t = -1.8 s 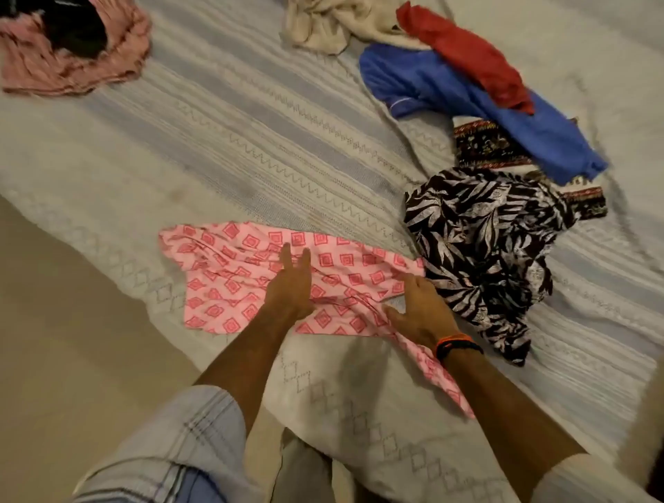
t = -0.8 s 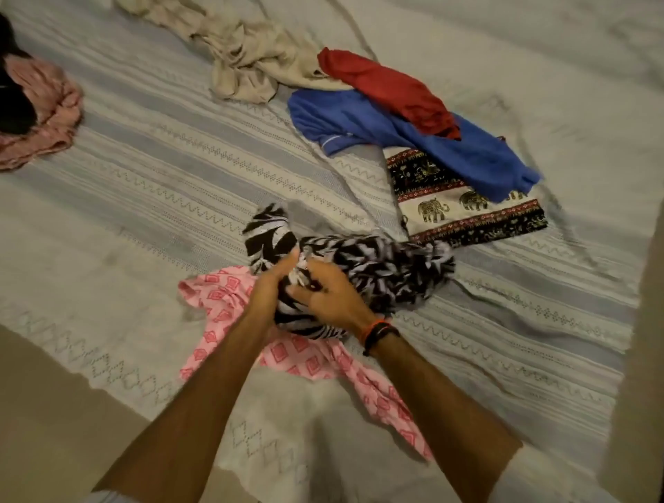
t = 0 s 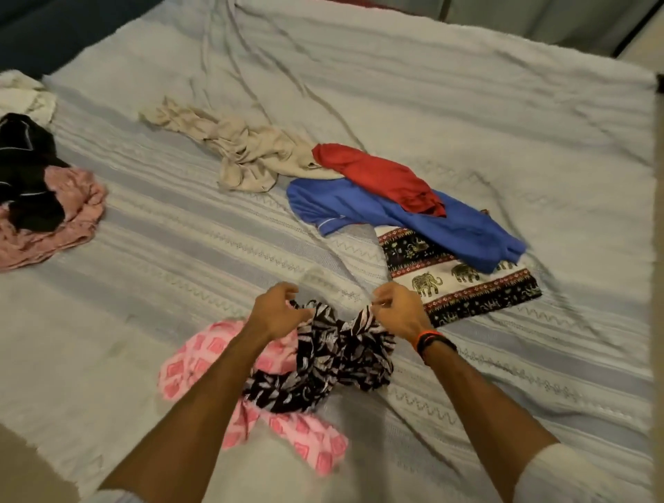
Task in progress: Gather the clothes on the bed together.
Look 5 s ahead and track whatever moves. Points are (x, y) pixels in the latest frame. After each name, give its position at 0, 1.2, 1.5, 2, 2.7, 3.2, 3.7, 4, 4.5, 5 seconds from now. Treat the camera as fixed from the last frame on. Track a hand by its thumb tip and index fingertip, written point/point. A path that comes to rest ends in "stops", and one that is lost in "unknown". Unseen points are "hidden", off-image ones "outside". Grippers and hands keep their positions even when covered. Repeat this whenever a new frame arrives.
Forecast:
black and white leaf-print garment: (327, 358) (348, 356) stops
elephant-print garment: (451, 280) (369, 323) (370, 338) (333, 365) (232, 261) stops
blue garment: (405, 220) (357, 266) (328, 308) (284, 316) (253, 364) stops
red T-shirt: (381, 176) (349, 204) (334, 217) (311, 239) (308, 304) (376, 271) stops
beige garment: (244, 147) (244, 147) (244, 147) (244, 147) (244, 147) (244, 147) (244, 147) (243, 144) (234, 178) (198, 203)
left hand: (314, 310)/(296, 287) (334, 253)/(332, 248) (296, 262)/(292, 255) (235, 275)/(219, 263) (151, 370)/(148, 342) (165, 229)/(165, 218) (202, 209)/(194, 188) (206, 216)/(198, 193) (205, 216)/(196, 195) (179, 222)/(179, 192)
right hand: (376, 310)/(373, 297) (348, 255)/(354, 266) (335, 218)/(356, 215) (304, 246)/(298, 238) (260, 336)/(265, 325) (216, 225)/(221, 218) (224, 184)/(240, 170) (228, 170)/(234, 148) (220, 200)/(225, 197) (172, 211)/(174, 208)

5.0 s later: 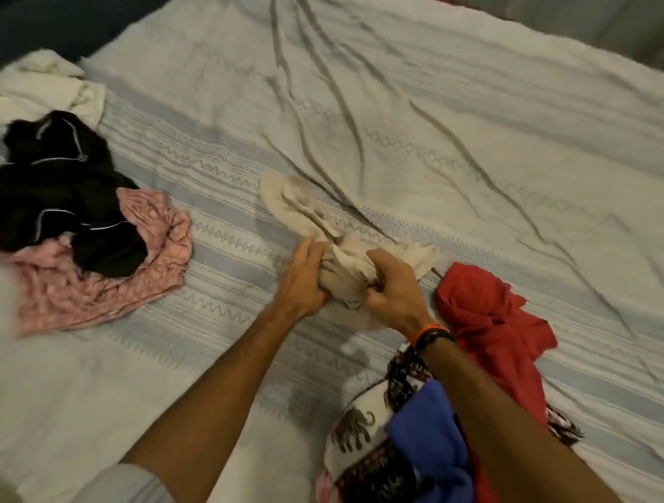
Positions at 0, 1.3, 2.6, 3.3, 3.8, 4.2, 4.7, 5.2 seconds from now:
beige garment: (342, 254) (371, 356) stops
black garment with white piping: (62, 197) (62, 197) (56, 181) (49, 221) (8, 208) outside outside (35, 206)
dusty pink satin garment: (119, 275) (119, 275) (119, 275) (152, 260) (32, 213) outside outside outside
left hand: (337, 285)/(331, 243) outside (10, 247)/(23, 238) outside outside outside outside outside
right hand: (365, 286)/(362, 280) (85, 464)/(98, 429) (86, 252)/(120, 226) (96, 262)/(139, 224) outside outside outside (14, 126)/(26, 102)

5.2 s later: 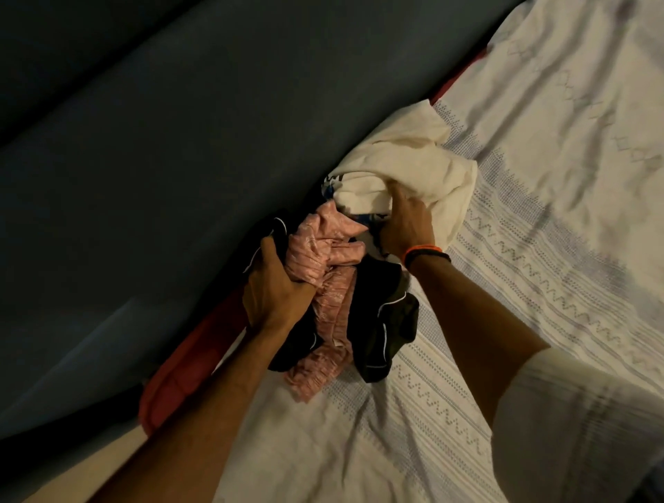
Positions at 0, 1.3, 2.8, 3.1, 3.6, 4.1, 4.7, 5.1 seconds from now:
black garment with white piping: (353, 311) outside outside outside outside outside outside outside
dusty pink satin garment: (327, 280) outside outside outside outside outside hidden hidden
white garment with blue print: (405, 171) hidden outside outside outside outside hidden hidden

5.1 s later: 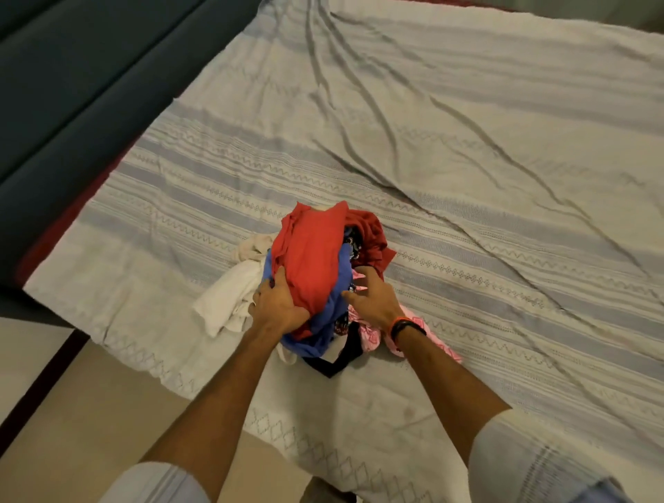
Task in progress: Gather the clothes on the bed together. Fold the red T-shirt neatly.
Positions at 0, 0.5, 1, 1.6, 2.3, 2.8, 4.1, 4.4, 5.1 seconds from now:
red T-shirt: (316, 254) (319, 253) (322, 213) (377, 191) (422, 181) (405, 188) (417, 185) (409, 180) (420, 200)
left hand: (311, 311)/(277, 264) (287, 253)/(288, 256) (312, 160)/(297, 149) (424, 124)/(401, 136) (605, 253)/(521, 188) outside outside outside/(621, 19) outside
right hand: (343, 293)/(354, 272) (321, 270)/(324, 246) (330, 150)/(322, 154) (511, 37)/outside outside outside/(547, 143) unknown

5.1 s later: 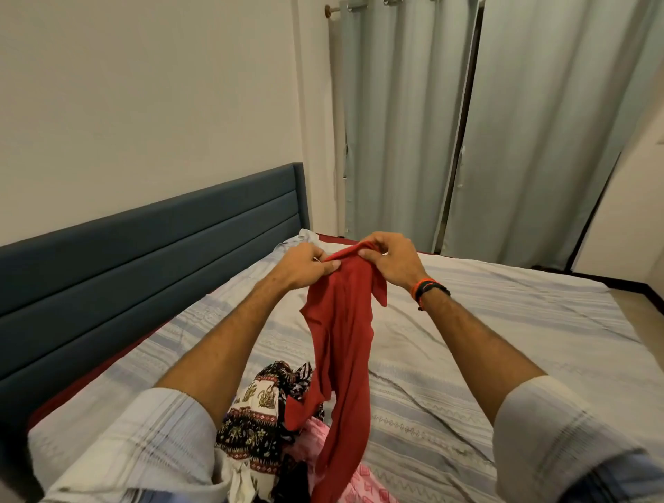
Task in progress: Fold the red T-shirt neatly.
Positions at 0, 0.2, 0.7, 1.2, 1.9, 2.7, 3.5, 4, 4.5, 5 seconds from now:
red T-shirt: (342, 347) (343, 350) (348, 346) (362, 330) (336, 346) (322, 338) (306, 319) (296, 322) (302, 330) (315, 336)
left hand: (340, 262)/(330, 274) (344, 246)/(345, 261) (331, 230)/(336, 213) (349, 237)/(345, 243) (314, 210)/(317, 212) (264, 222)/(266, 226) (232, 214)/(236, 228) (230, 214)/(223, 227) (232, 227)/(222, 244) (238, 239)/(244, 241)
right hand: (360, 252)/(360, 250) (355, 255)/(365, 255) (341, 265)/(346, 261) (355, 229)/(350, 236) (374, 315)/(395, 314) (377, 277)/(389, 275) (369, 258)/(386, 246) (381, 229)/(391, 239) (373, 222)/(386, 238) (380, 220)/(377, 219)

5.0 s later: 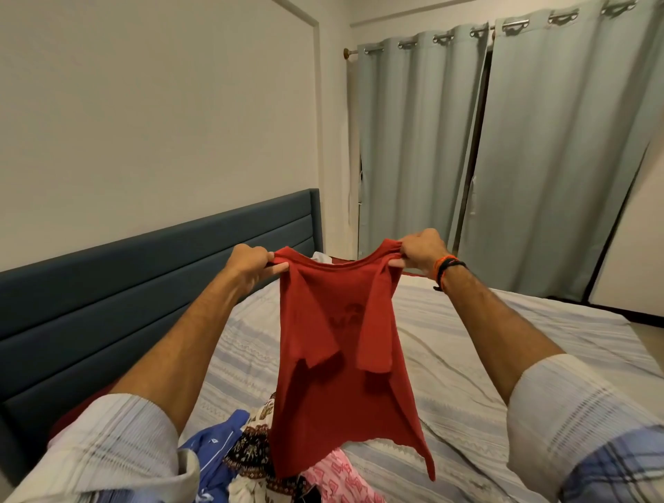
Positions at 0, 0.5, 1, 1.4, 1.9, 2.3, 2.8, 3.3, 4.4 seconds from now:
red T-shirt: (340, 353) (329, 346) (338, 337) (342, 332) (361, 330) (404, 357) (515, 418) outside (506, 493)
left hand: (273, 259)/(278, 261) (289, 250)/(289, 241) (292, 246)/(286, 256) (303, 238)/(296, 245) (336, 237)/(327, 240) (385, 255)/(377, 256) (460, 284)/(444, 282) (542, 327)/(518, 324) (464, 403)/(459, 412)
right hand: (402, 245)/(400, 245) (395, 249)/(388, 242) (388, 238)/(396, 242) (397, 241)/(396, 246) (415, 242)/(417, 248) (474, 263)/(479, 271) (616, 304)/(616, 309) outside (539, 422)/(538, 423)

